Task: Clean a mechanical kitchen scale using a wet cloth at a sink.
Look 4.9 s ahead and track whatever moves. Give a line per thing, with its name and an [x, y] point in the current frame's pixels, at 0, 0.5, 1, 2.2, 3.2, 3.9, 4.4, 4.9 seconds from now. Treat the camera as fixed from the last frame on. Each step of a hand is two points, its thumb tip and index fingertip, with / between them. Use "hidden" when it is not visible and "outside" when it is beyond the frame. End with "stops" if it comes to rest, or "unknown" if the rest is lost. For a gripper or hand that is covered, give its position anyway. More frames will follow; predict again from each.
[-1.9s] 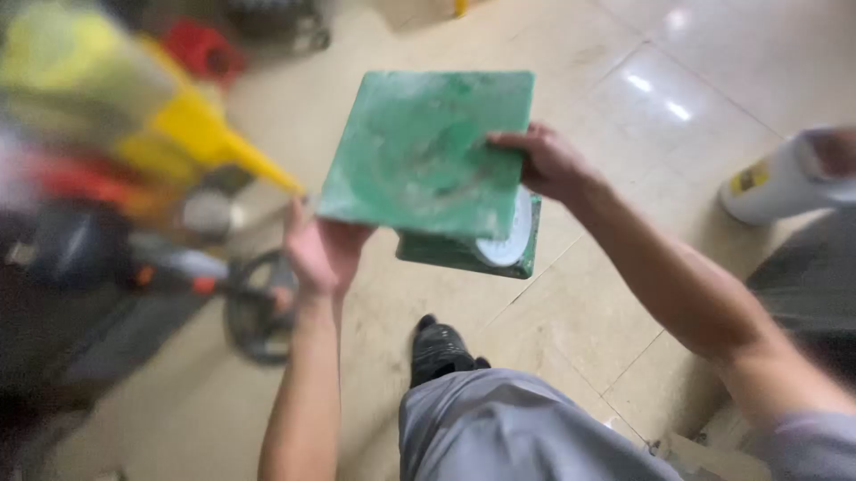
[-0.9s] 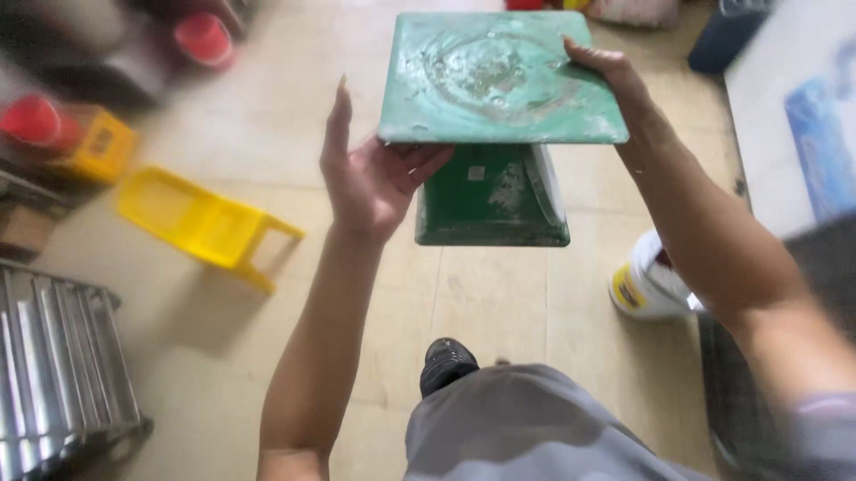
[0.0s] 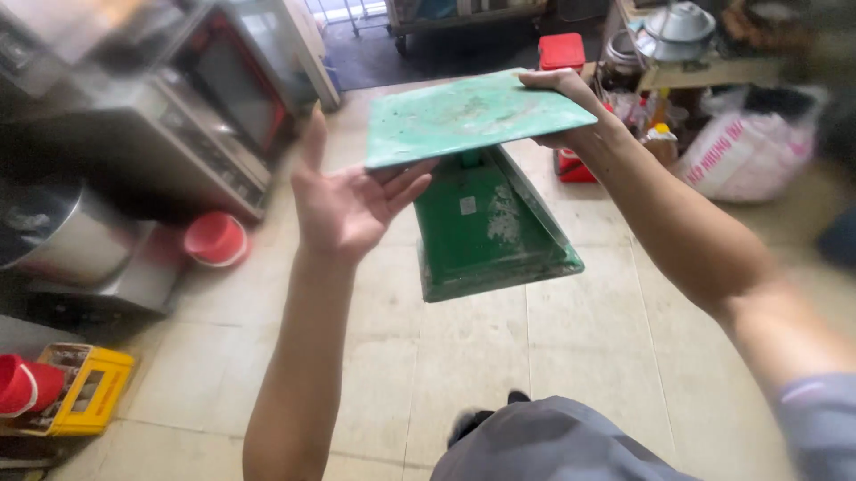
green mechanical kitchen scale: [484, 176] [397, 5] outside outside outside outside outside outside
bundle of blue-grey mesh rags: hidden hidden hidden hidden outside outside [287, 0] outside
left hand: [308, 123]/[404, 132] outside outside outside outside outside outside/[279, 1] outside
right hand: [524, 71]/[509, 83] outside outside outside outside outside outside outside

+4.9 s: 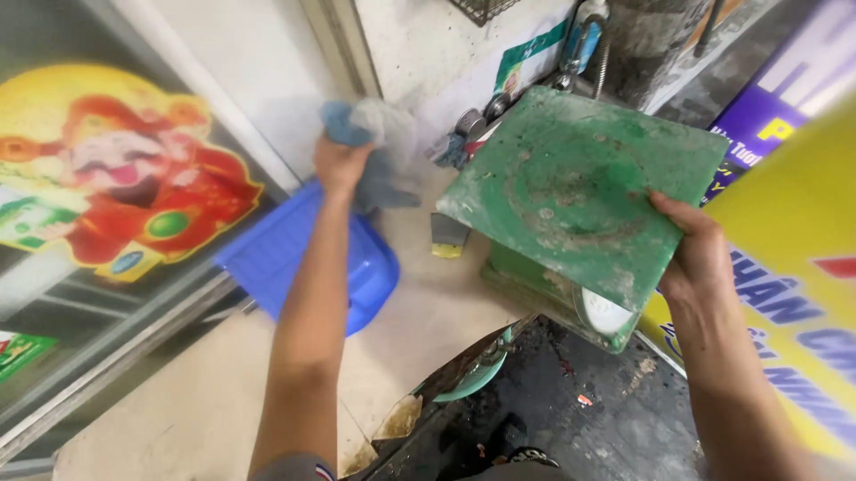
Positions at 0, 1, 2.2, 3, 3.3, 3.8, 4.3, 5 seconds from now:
green mechanical kitchen scale: [578, 214] [488, 208] [489, 206] [424, 235] [434, 228] stops
small blue cloth: [451, 150] hidden hidden [470, 145] [457, 152] [573, 115] [556, 199] [569, 173]
right hand: [658, 197]/[643, 182] [652, 161]/[597, 161] [590, 141]/[554, 146] [478, 149]/[466, 135] [465, 147]/[445, 141] [562, 130]/[554, 115] [600, 92]/[595, 60] [574, 150]/[561, 153]

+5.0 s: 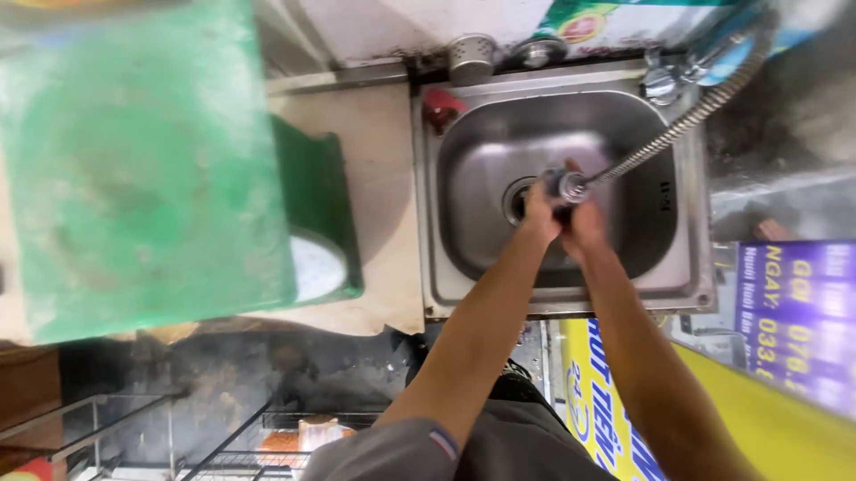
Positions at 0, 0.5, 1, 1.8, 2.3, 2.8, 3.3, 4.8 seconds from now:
green mechanical kitchen scale: [174, 187] [174, 187] [174, 187] [174, 187] [174, 187] [174, 187] [186, 209] [219, 199]
small blue cloth: [555, 194] [565, 215] [511, 210] [507, 174] [523, 196] [400, 191] [116, 182] outside
left hand: [552, 164]/[570, 173] [542, 181]/[564, 182] [500, 181]/[512, 188] [476, 143]/[493, 151] [533, 204]/[511, 199] [427, 291]/[407, 233] [9, 223]/[9, 175] [18, 213]/[71, 171]
right hand: [585, 172]/[573, 161] [573, 192]/[576, 175] [638, 77]/[642, 61] unknown

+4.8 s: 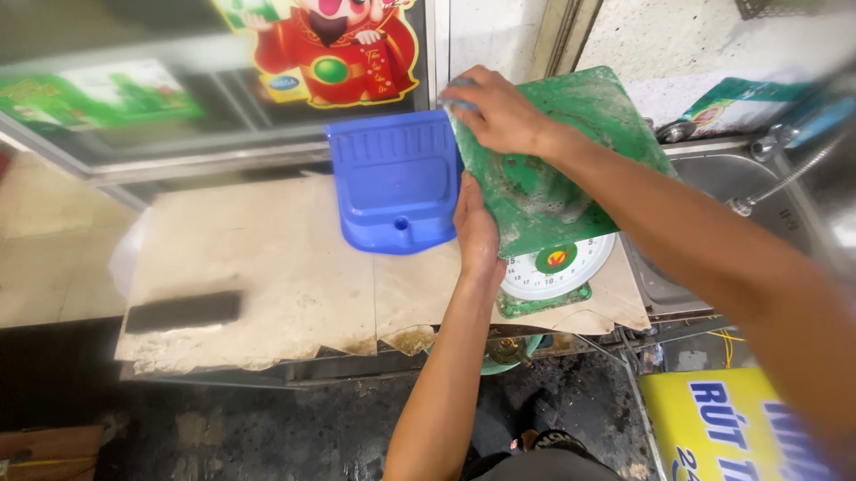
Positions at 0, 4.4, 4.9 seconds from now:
blue plastic dustpan: [395, 180] [18, 396] [34, 410]
left hand: [467, 180]/[477, 163] [5, 402]/[19, 404] [15, 423]/[23, 427]

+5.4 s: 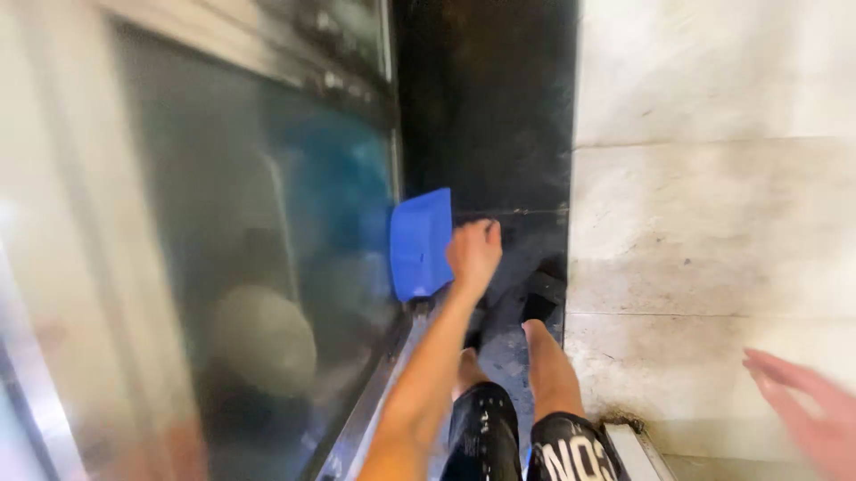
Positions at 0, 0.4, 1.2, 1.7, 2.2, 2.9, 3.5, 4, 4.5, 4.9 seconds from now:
left hand: [495, 223]/[489, 227] outside outside outside outside outside outside outside outside outside

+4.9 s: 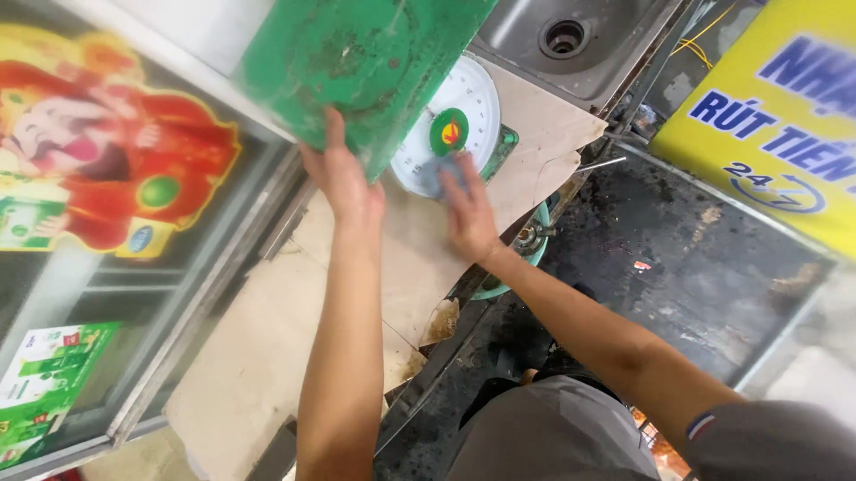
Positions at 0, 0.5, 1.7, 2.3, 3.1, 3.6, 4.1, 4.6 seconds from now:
green mechanical kitchen scale: [388, 80] [385, 78] [390, 65] [383, 98] [381, 114] [379, 102] [367, 126] [354, 124]
small blue cloth: [451, 174] [491, 123] [497, 82] [498, 107] [499, 137] [505, 122] [503, 158] [444, 171]
left hand: [329, 110]/[307, 96] [337, 106]/[311, 90] [351, 95]/[323, 83] [333, 112]/[319, 108] [406, 161]/[330, 80] [384, 153]/[358, 85] [286, 184]/[303, 141] [313, 163]/[286, 133]
right hand: [446, 192]/[430, 165] [474, 146]/[484, 109] [495, 84]/[491, 86] [392, 167]/[373, 141] [493, 152]/[495, 127] [506, 143]/[502, 115] [508, 179]/[498, 152] [457, 192]/[437, 161]

